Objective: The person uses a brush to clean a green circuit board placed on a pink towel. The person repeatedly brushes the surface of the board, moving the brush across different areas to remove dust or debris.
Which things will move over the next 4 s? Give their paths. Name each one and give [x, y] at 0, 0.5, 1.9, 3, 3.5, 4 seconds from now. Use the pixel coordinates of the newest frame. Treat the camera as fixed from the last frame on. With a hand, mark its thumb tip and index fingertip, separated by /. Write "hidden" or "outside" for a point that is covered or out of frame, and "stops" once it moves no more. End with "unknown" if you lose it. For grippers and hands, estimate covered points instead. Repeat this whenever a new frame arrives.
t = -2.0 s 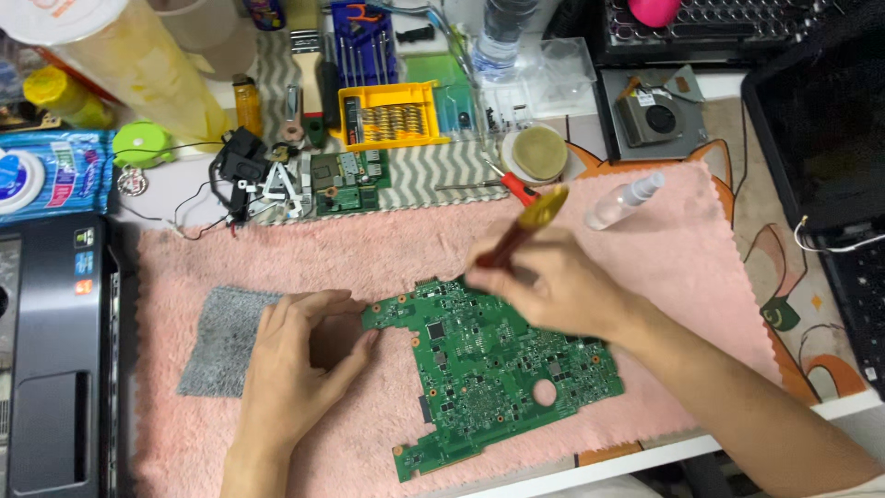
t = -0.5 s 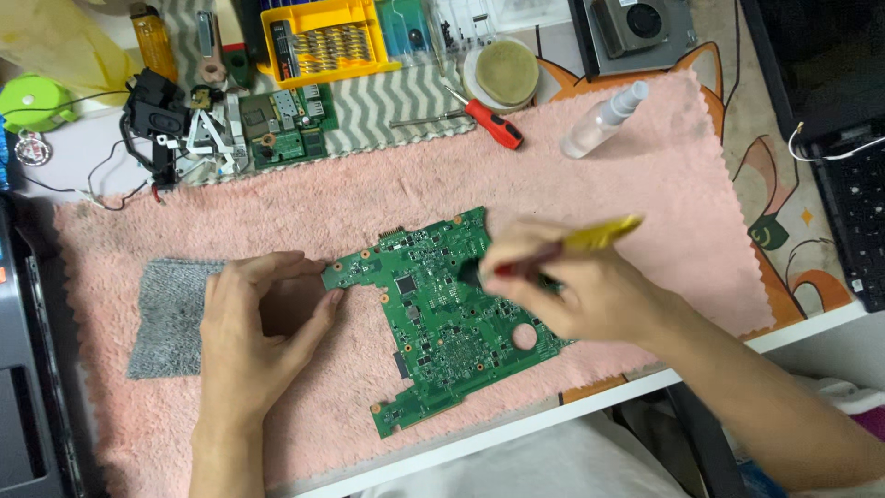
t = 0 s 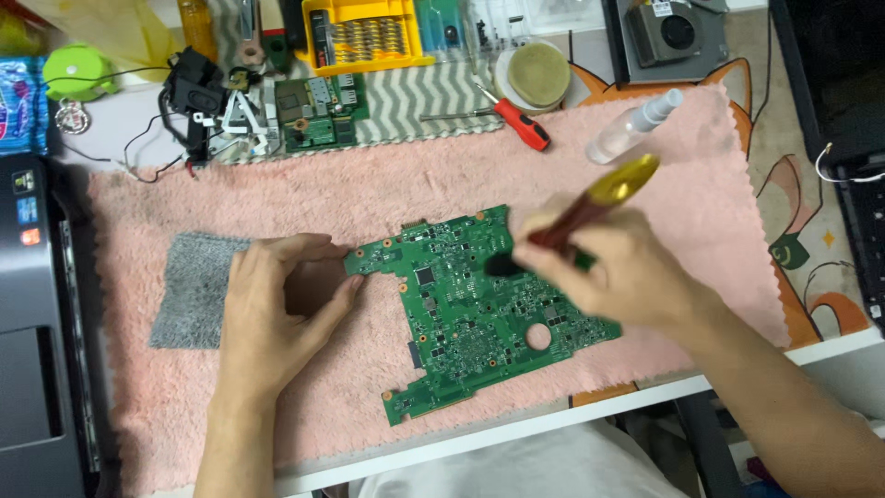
paintbrush with red and yellow handle: [567, 224] [537, 193] [473, 219] [481, 273] [500, 311] [546, 271]
right hand: [522, 252]/[528, 255] [472, 234]/[468, 234] [419, 256]/[417, 249] [419, 310]/[420, 306] [461, 350]/[468, 354] [479, 303]/[480, 292]

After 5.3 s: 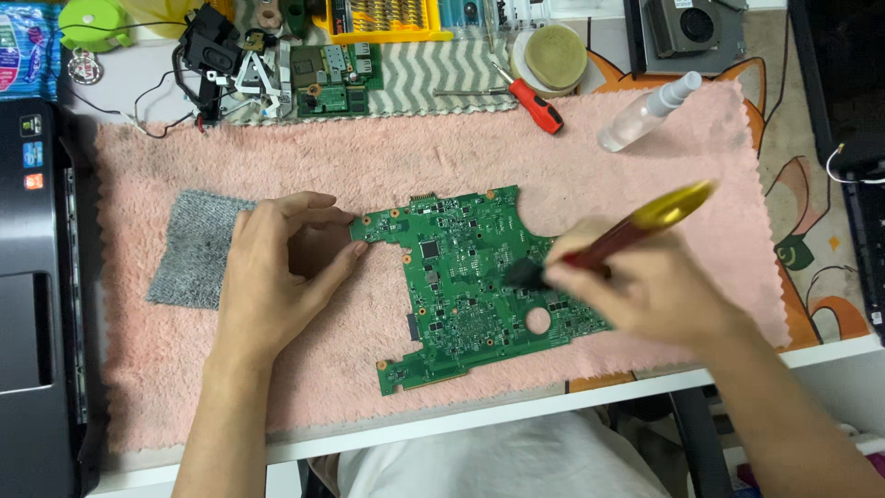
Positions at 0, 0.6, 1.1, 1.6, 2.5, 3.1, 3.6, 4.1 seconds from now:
paintbrush with red and yellow handle: [606, 242] [609, 236] [594, 280] [606, 270] [534, 265] [488, 326] [520, 317] [534, 273]
right hand: [553, 273]/[547, 276] [531, 264]/[529, 258] [533, 308]/[536, 328] [541, 288]/[546, 286] [463, 284]/[469, 282] [431, 358]/[425, 345] [470, 329]/[473, 326] [465, 292]/[471, 283]

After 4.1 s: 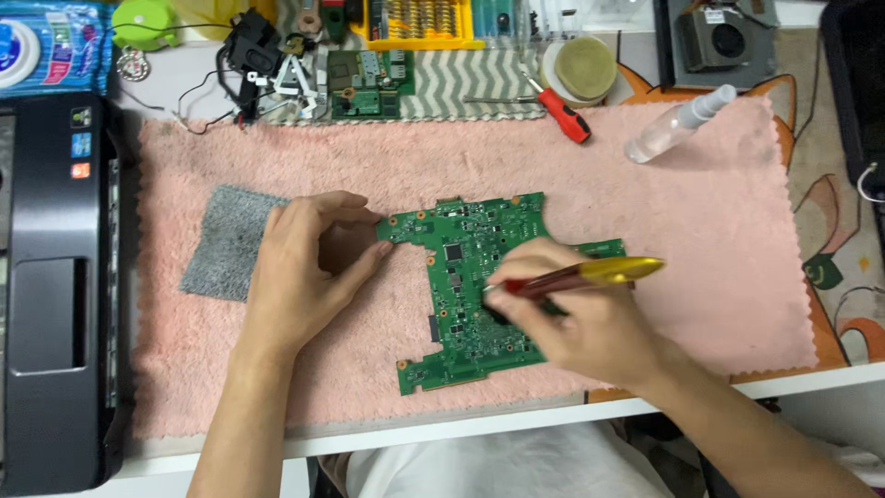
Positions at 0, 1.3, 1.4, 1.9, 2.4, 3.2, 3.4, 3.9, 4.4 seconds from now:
paintbrush with red and yellow handle: [563, 281] [607, 357] [615, 342] [611, 315] [564, 299] [578, 379] [545, 306] [536, 312] [513, 335]
right hand: [493, 297]/[499, 288] [548, 377]/[533, 377] [567, 363]/[563, 360] [549, 333]/[555, 328] [505, 323]/[505, 314] [522, 390]/[511, 387] [479, 326]/[479, 312] [465, 333]/[464, 324] [436, 349]/[437, 343]

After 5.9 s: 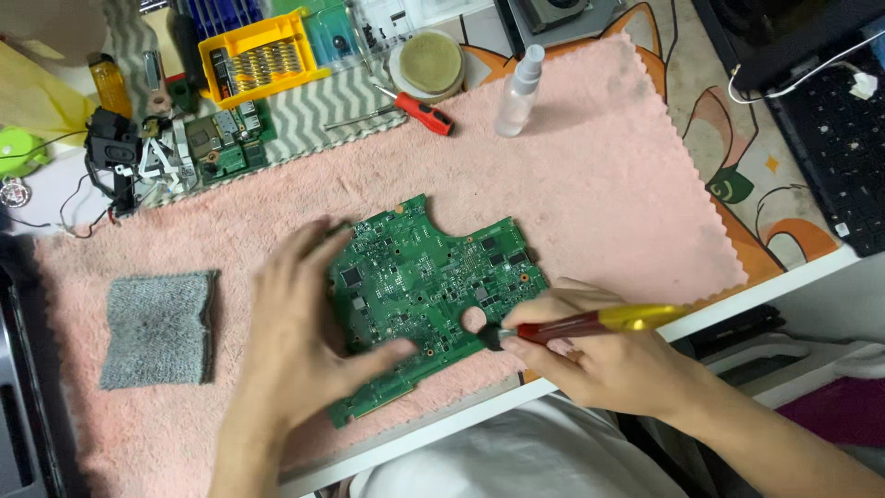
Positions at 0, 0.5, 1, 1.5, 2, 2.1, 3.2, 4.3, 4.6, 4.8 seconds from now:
paintbrush with red and yellow handle: [575, 326] [577, 285] [516, 250] [515, 183] [491, 217] [487, 251] [492, 221] [574, 294] [597, 256] [599, 263]
left hand: [410, 352]/[349, 231] [451, 379]/[389, 222] stops
right hand: [512, 346]/[511, 329] [508, 298]/[510, 283] [463, 271]/[468, 272] [459, 222]/[460, 213] [427, 261]/[424, 256] [447, 302]/[461, 320] [453, 261]/[461, 265] [509, 323]/[502, 322] [531, 281]/[527, 273] [558, 292]/[567, 298]

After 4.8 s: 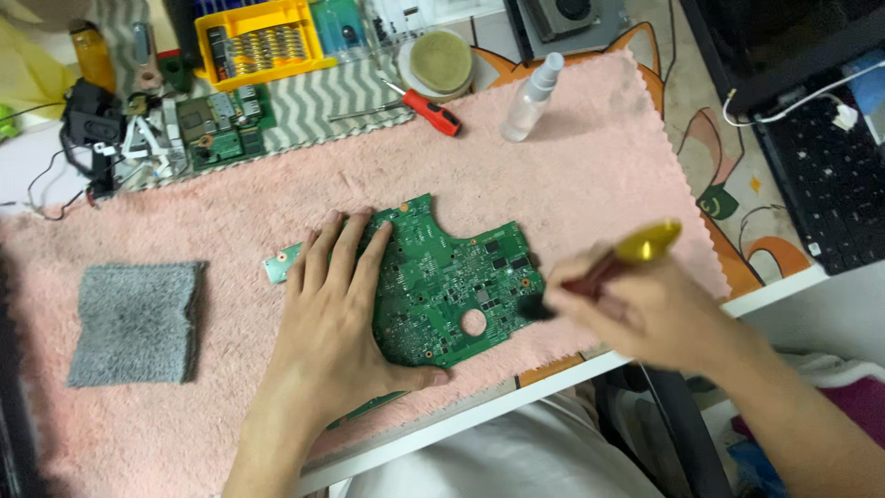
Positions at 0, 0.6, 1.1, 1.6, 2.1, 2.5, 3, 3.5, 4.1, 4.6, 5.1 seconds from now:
paintbrush with red and yellow handle: [599, 271] [575, 240] [629, 159] [354, 198] [484, 169] [409, 182] [462, 188] [488, 185] [545, 189] [421, 241] [554, 204]
left hand: [449, 384]/[386, 223] [448, 379]/[385, 223] [435, 367]/[344, 219] [271, 299]/[226, 238] [269, 294]/[232, 234] [269, 300]/[227, 226] [272, 295]/[225, 227] [272, 293]/[228, 229] [275, 292]/[228, 229] [268, 292]/[227, 235] [273, 293]/[233, 238]
right hand: [559, 298]/[565, 304] [498, 251]/[500, 238] [545, 174]/[544, 173] [281, 235]/[298, 225] [427, 194]/[448, 191] [331, 213]/[347, 206] [409, 195]/[421, 208] [441, 198]/[427, 202] [493, 203]/[491, 206] [378, 262]/[378, 255] [503, 222]/[501, 213]

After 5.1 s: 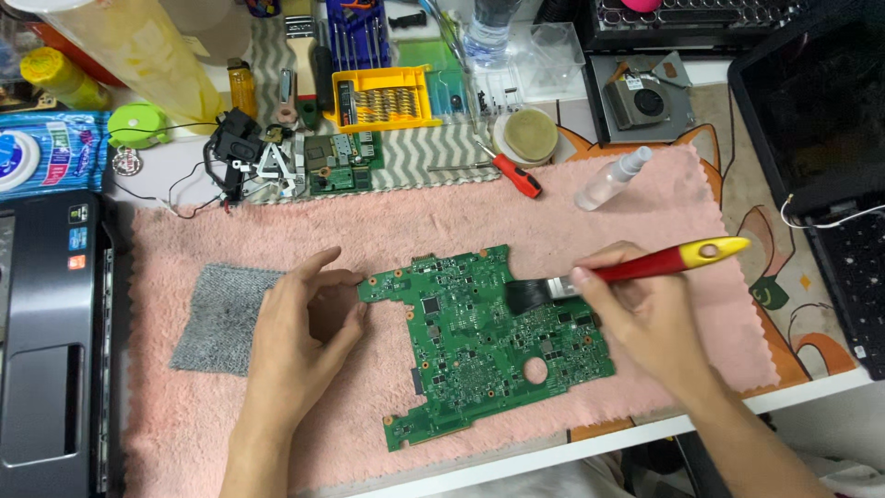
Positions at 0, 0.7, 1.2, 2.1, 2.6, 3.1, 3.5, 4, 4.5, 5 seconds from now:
paintbrush with red and yellow handle: [626, 271] [525, 291] [702, 272] [632, 291] [748, 288] [593, 332] [736, 317] [551, 359] [657, 348] [745, 342]
right hand: [576, 280]/[573, 272] [486, 298]/[493, 294] [647, 279]/[654, 275] [589, 295]/[595, 299] [674, 280]/[678, 287] [555, 334]/[554, 333] [672, 316]/[675, 310] [503, 370]/[507, 363] [605, 348]/[605, 350] [727, 323]/[721, 323]

